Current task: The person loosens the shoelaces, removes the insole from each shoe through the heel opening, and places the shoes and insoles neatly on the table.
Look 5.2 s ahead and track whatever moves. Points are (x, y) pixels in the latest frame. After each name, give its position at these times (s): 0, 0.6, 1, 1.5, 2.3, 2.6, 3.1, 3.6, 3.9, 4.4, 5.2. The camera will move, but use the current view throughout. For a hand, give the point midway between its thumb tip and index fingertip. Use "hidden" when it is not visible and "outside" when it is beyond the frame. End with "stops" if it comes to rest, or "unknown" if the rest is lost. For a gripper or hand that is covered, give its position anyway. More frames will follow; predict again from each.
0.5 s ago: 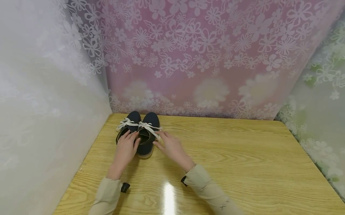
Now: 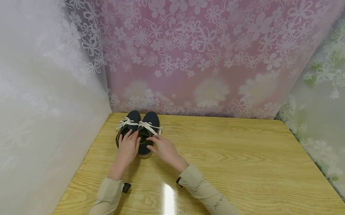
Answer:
navy shoe with white laces: (148, 134) (150, 134) (153, 135) (156, 135) (165, 137) (167, 137) (167, 137) (169, 137) (171, 137) (175, 140) (181, 144)
left hand: (144, 135) (150, 136) (155, 136) (159, 138) (172, 142) (172, 141) (167, 133) (171, 135) (173, 137) (178, 140) (184, 144)
right hand: (151, 143) (156, 143) (161, 142) (166, 141) (180, 141) (183, 140) (176, 138) (181, 138) (183, 138) (189, 140) (198, 143)

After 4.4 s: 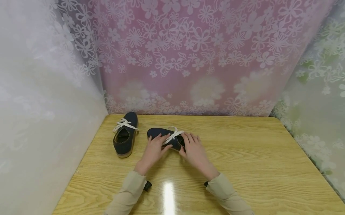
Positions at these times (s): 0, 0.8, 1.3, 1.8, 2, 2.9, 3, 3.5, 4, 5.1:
navy shoe with white laces: (171, 140) (178, 144) (182, 146) (183, 146) (183, 147) (187, 150) (187, 150) stops
left hand: (174, 140) (181, 144) (184, 146) (177, 139) (179, 140) (182, 147) (182, 148) (183, 150) (185, 150) (187, 151)
right hand: (186, 140) (194, 142) (200, 145) (199, 144) (196, 143) (200, 146) (200, 147) (200, 148) stops

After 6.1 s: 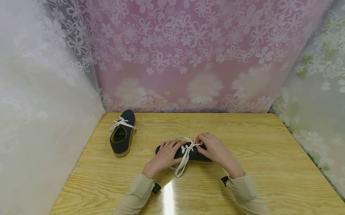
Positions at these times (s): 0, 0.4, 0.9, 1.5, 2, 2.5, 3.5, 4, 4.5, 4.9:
right hand: (200, 145) (205, 138) (207, 135) (210, 135) (198, 145) (209, 136) (197, 146) (201, 143) (211, 135) (201, 142)

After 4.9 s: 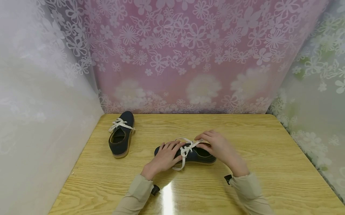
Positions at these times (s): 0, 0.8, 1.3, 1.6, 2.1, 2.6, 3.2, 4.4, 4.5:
right hand: (200, 143) (203, 142) (206, 142) (196, 147) (197, 147) (197, 147) (204, 143) (212, 136) (210, 136)

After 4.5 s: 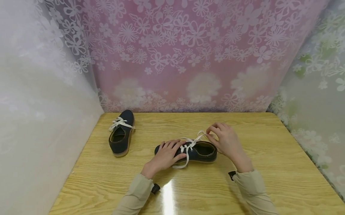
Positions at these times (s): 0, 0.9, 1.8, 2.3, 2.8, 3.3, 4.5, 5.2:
right hand: (210, 134) (197, 139) (196, 143) (200, 138) (203, 132) (201, 135) (198, 140) (192, 147)

